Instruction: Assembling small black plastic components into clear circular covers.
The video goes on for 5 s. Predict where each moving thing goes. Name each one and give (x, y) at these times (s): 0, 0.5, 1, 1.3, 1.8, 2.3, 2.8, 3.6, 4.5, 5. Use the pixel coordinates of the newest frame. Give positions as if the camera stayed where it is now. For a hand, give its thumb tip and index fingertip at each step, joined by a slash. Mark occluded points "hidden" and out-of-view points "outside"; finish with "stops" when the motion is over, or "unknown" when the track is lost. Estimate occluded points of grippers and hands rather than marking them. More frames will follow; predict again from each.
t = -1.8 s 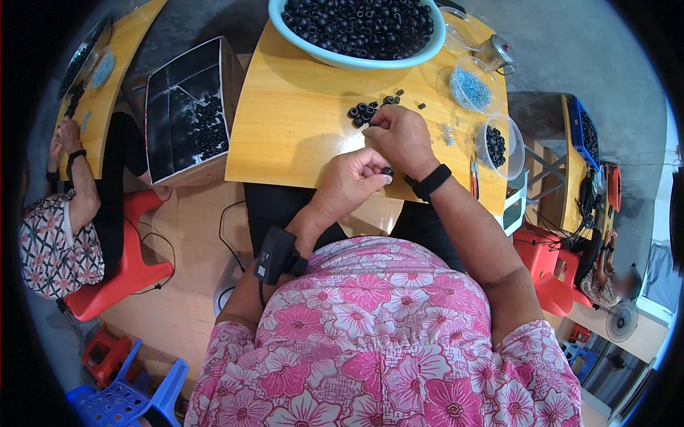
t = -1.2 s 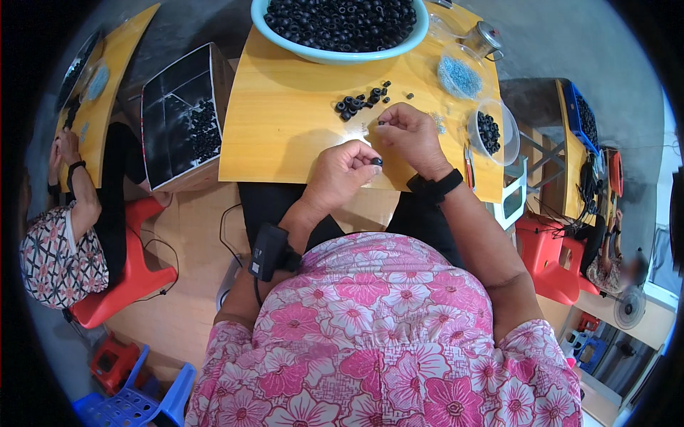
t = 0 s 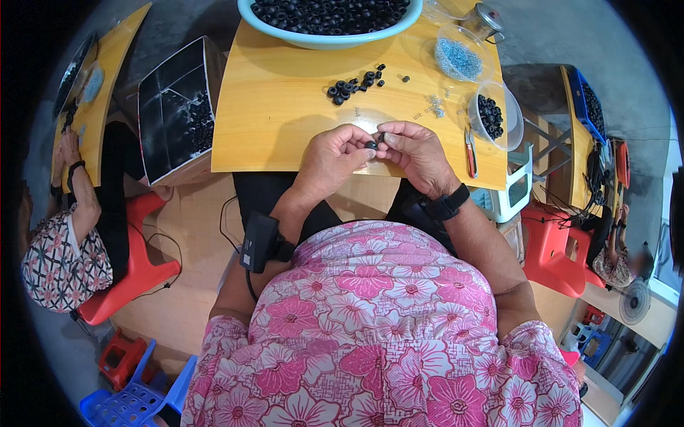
right hand: (388, 134)/(379, 129) (387, 134)/(381, 129) (384, 137)/(381, 130) (383, 139)/(380, 134) (382, 141)/(376, 132) (383, 145)/(373, 137) (383, 141)/(372, 133) (384, 138)/(373, 137) (383, 140)/(372, 149) (380, 144)/(372, 156)

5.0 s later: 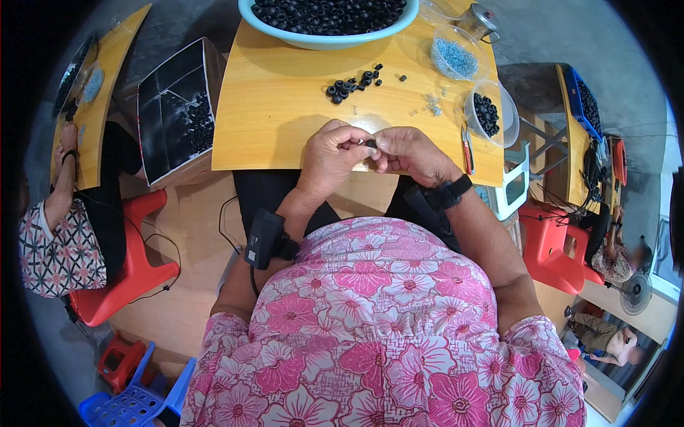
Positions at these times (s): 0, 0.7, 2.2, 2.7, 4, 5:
left hand: (367, 151)/(369, 142) (375, 160)/(377, 132) (370, 147)/(374, 137) (367, 145)/(368, 136) (378, 157)/(376, 131) (381, 149)/(382, 131)
right hand: (379, 139)/(370, 152) (374, 153)/(370, 138) (387, 132)/(377, 148) (383, 133)/(375, 150) (375, 149)/(366, 137) (377, 142)/(368, 136)

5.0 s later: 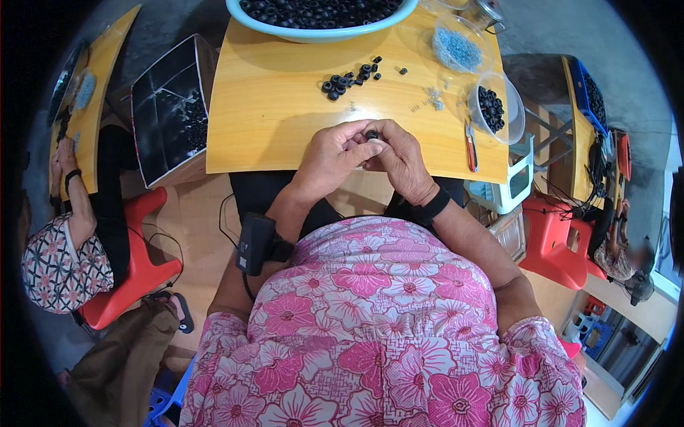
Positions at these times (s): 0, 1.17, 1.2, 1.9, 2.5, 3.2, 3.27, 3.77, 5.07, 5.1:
black plastic ring cap: (371, 136) (368, 140) (369, 140) (433, 116) hidden hidden hidden hidden hidden hidden
black plastic ring cap: (366, 68) (366, 68) (366, 68) (366, 68) (366, 68) (363, 75) (364, 75) (380, 97) (363, 141) (362, 141)
left hand: (379, 149)/(380, 129) (376, 148)/(379, 134) (376, 147)/(379, 134) (368, 152)/(368, 120) (367, 155)/(375, 134) (372, 156)/(376, 135) (369, 157)/(377, 135) (365, 141)/(370, 134) (363, 145)/(365, 142) (363, 146)/(365, 142)
right hand: (375, 141)/(366, 134) (373, 145)/(365, 140) (372, 145)/(365, 139) (427, 127)/(429, 114) (440, 94)/(441, 84) (374, 81)/(363, 73) (374, 82)/(364, 74) (384, 106)/(378, 92) (358, 113)/(356, 103) (358, 112)/(355, 103)

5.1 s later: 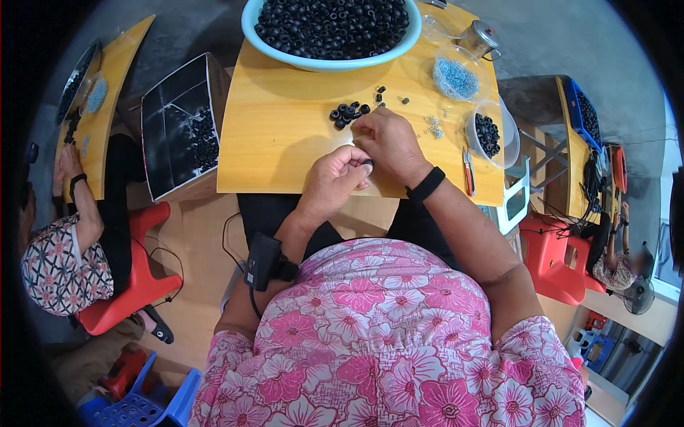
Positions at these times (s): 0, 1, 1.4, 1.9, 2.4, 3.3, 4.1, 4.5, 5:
small black plastic insert: (405, 101) (405, 101) (405, 101) (405, 101) (405, 97) hidden (384, 150) (377, 150) (372, 148)
left hand: (368, 167)/(370, 164) (365, 160)/(369, 156) (366, 163)/(370, 157) (364, 163)/(370, 159) (367, 168)/(371, 161) (366, 165)/(370, 160) (363, 159)/(368, 152) stops
right hand: (363, 135)/(360, 127) (380, 156)/(378, 140) (376, 154)/(372, 140) (377, 159)/(374, 154) (416, 108)/(412, 100) (391, 143)/(389, 137) (387, 152)/(380, 141) (384, 149)/(375, 141) (378, 150)/(370, 143)

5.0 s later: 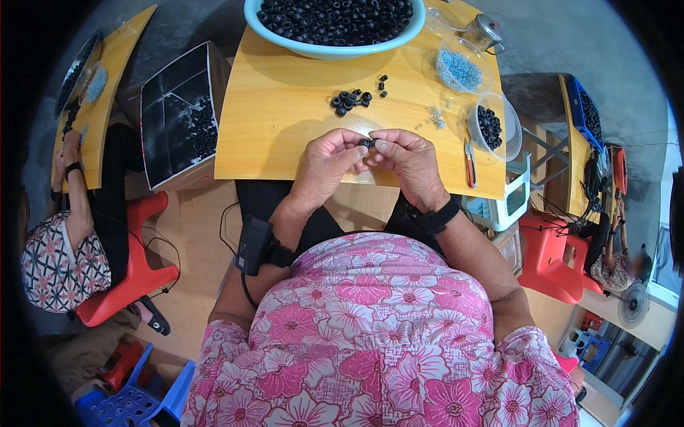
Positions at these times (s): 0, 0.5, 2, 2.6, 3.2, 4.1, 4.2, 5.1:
left hand: (361, 150)/(365, 144) (360, 147)/(364, 144) (363, 151)/(366, 147) (361, 153)/(365, 147) (360, 151)/(365, 142) (369, 154)/(370, 145) (367, 154)/(370, 145) (371, 162)/(372, 135)
right hand: (380, 143)/(371, 136) (380, 142)/(372, 137) (380, 145)/(373, 141) (379, 145)/(369, 141) (380, 144)/(364, 150) (384, 141)/(372, 152) (382, 141)/(370, 152) (375, 153)/(365, 154)

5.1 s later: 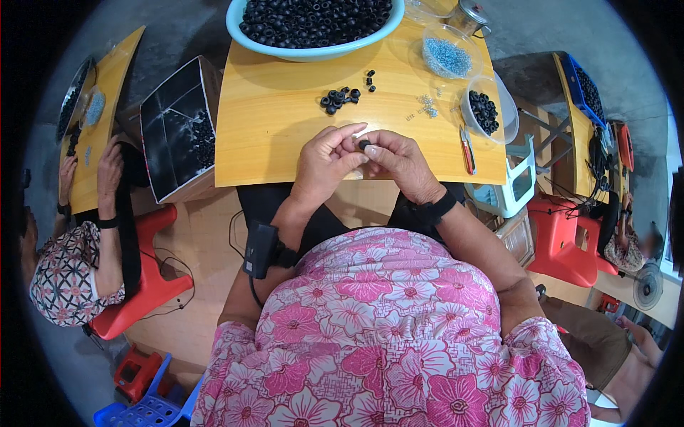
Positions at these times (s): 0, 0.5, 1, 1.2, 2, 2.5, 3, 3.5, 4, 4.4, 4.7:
left hand: (366, 156)/(364, 130) (375, 167)/(372, 135) (372, 163)/(372, 135) (369, 163)/(373, 135) (364, 155)/(366, 145) (365, 154)/(365, 145) (373, 164)/(372, 138) (376, 167)/(373, 142) (363, 158)/(366, 146) stops
right hand: (368, 147)/(359, 149) (369, 160)/(361, 143) (369, 155)/(362, 143) (371, 155)/(363, 144) (380, 138)/(371, 153) (377, 139)/(372, 152) (374, 152)/(362, 145) (372, 161)/(363, 148) (382, 145)/(371, 154) stops

